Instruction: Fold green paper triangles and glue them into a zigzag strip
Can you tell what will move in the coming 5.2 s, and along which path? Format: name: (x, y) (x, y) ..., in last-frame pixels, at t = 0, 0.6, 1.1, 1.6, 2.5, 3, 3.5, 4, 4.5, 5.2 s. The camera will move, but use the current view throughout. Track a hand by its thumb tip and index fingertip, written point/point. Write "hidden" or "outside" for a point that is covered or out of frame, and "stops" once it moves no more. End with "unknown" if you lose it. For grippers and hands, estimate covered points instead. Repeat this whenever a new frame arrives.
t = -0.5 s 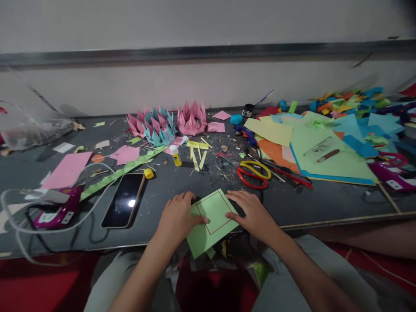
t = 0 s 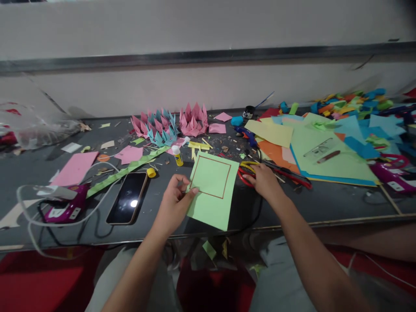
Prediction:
green paper with red square outline: (213, 187) (197, 168) (218, 184) (213, 186) (187, 164) (195, 168) stops
red and yellow scissors: (247, 172) (238, 178) (266, 172) (268, 173) (234, 201) (236, 199) stops
left hand: (198, 189)/(188, 188) (188, 183)/(185, 168) (196, 182)/(201, 180) (207, 195)/(211, 188) (192, 182)/(187, 171) (199, 186)/(198, 176) (199, 187)/(199, 177) (198, 186)/(198, 176) stops
right hand: (245, 175)/(247, 168) (228, 189)/(231, 182) (248, 185)/(257, 185) (253, 181)/(254, 181) (234, 196)/(225, 199) (233, 196)/(228, 198) (231, 198)/(227, 199) (229, 205)/(226, 199) (232, 198)/(226, 199) (231, 209)/(228, 206)

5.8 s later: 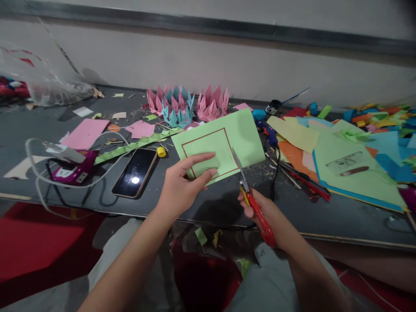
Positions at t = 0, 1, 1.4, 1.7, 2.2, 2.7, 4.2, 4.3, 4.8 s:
green paper with red square outline: (213, 152) (217, 159) (221, 162) (221, 162) (228, 172) (236, 200) (215, 155) (218, 158) (226, 163)
left hand: (217, 171)/(214, 157) (220, 177)/(221, 163) (224, 180)/(225, 167) (224, 182)/(226, 168) (228, 189)/(232, 176) (233, 214)/(241, 203) (219, 177)/(217, 162) (220, 178)/(219, 164) (227, 184)/(227, 170)

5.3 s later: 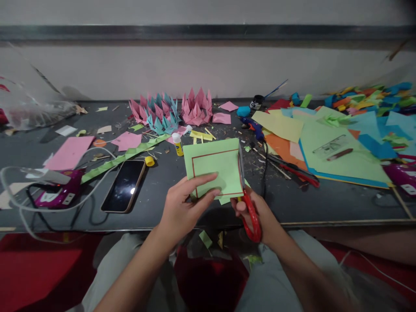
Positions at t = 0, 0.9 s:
green paper with red square outline: (214, 170) (231, 201)
red and yellow scissors: (252, 185) (277, 172)
left hand: (215, 192)/(215, 178) (219, 211)/(228, 206)

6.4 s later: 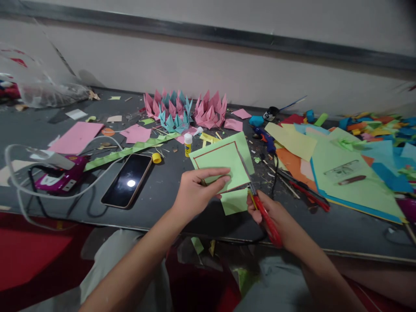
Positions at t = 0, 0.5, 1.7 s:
green paper with red square outline: (222, 165) (225, 170) (234, 191)
left hand: (228, 179)/(229, 172) (231, 182)/(233, 175) (235, 202)/(241, 201)

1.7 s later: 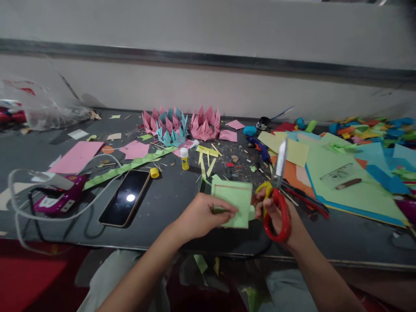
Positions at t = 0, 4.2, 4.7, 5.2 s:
green paper with red square outline: (231, 204) (220, 179) (225, 185) (239, 208)
red and yellow scissors: hidden (249, 205) (254, 205) (281, 190)
left hand: (232, 215)/(238, 213) (220, 193)/(223, 180) (225, 198)/(230, 186) (230, 216)/(243, 213)

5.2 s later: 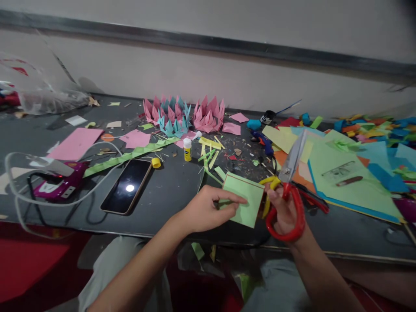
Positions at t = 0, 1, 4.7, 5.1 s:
green paper with red square outline: (242, 199) (226, 178) (225, 177) (207, 181)
red and yellow scissors: (285, 183) (276, 190) (261, 194) (262, 190)
left hand: (233, 207)/(245, 204) (230, 187)/(233, 182) (231, 188)/(233, 182) (206, 181)/(208, 164)
right hand: (263, 191)/(264, 194) (263, 195)/(256, 195) (253, 205)/(251, 202) (259, 195)/(262, 186)

